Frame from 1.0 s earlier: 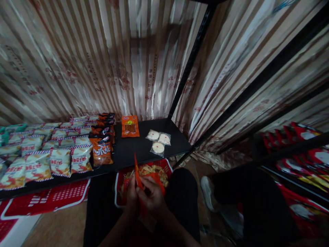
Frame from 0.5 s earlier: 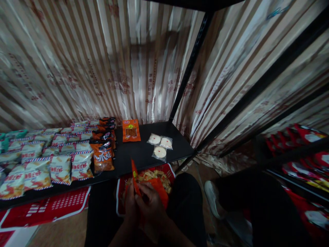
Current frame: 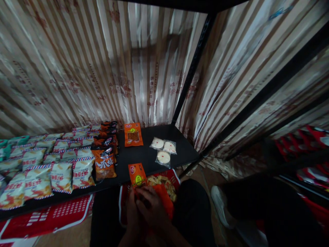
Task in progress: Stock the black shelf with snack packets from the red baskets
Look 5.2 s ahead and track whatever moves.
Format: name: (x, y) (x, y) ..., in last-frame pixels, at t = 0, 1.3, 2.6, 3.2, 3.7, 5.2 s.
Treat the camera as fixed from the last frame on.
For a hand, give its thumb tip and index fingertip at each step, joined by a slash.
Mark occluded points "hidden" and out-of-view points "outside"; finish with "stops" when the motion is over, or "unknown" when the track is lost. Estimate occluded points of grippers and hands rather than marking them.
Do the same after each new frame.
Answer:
orange snack stick packet: (138, 181) (134, 161) (134, 140) (134, 139) (132, 139) (127, 140)
orange snack stick packet: (133, 135) (133, 135) (133, 135) (133, 135) (130, 127) (126, 127)
left hand: (135, 189)/(139, 189) (132, 162)/(134, 164) (129, 142)/(128, 138) (129, 143)/(127, 137) (130, 144)/(130, 138) (127, 145)/(127, 139)

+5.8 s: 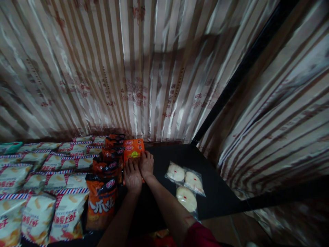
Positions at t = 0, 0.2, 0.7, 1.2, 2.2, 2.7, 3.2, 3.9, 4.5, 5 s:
left hand: (135, 170)/(135, 161) (135, 169)/(134, 161) (136, 171)/(135, 162) (140, 174)/(137, 165) (140, 174)/(138, 164) (140, 174)/(138, 165) (139, 174)/(137, 166) (140, 174)/(136, 165) (144, 180)/(145, 172) outside/(163, 245)
right hand: (141, 159)/(142, 152) (142, 158)/(143, 152) (146, 169)/(144, 161) (145, 161)/(144, 156) (144, 160)/(143, 155) (144, 159)/(143, 155) (144, 160)/(143, 155) (145, 159)/(144, 155) (151, 179)/(148, 170) outside/(157, 243)

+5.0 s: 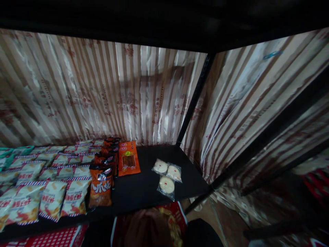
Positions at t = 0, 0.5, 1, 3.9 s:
orange snack stick packet: hidden (144, 233) (145, 236) (142, 244)
left hand: (141, 230)/(148, 219) outside/(138, 243) outside/(136, 242) outside/(126, 236)
right hand: (149, 220)/(143, 216) (150, 246)/(146, 237) outside/(149, 239) outside

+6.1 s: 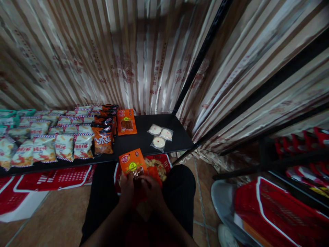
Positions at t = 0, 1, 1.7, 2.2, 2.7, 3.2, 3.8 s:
orange snack stick packet: (135, 170) (138, 168) (134, 154) (131, 141) (130, 136) (129, 130) (127, 127)
left hand: (130, 173)/(131, 171) (132, 173)/(133, 170) (127, 154)/(122, 150) (124, 144)/(125, 140) (125, 141)/(126, 138) (126, 139)/(128, 136) (127, 137)/(128, 134)
right hand: (143, 180)/(139, 178) (149, 175)/(149, 176) (144, 154)/(144, 146) (141, 140)/(138, 137) (139, 135)/(135, 132) (137, 130)/(134, 127) (136, 127)/(134, 125)

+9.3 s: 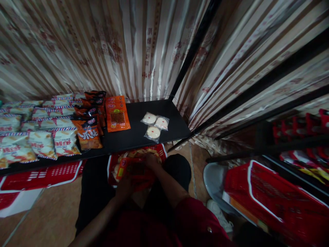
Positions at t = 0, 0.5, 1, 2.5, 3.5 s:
orange snack stick packet: (133, 171) (133, 173) (132, 172) (134, 159) (131, 156)
left hand: (132, 182)/(134, 178) (131, 183)/(135, 179) (129, 184)/(133, 177) (124, 158)/(127, 157) (129, 159)/(130, 153)
right hand: (144, 160)/(144, 158) (144, 164)/(142, 162) (142, 171)/(141, 172) (142, 167)/(139, 162) (133, 172)/(131, 160)

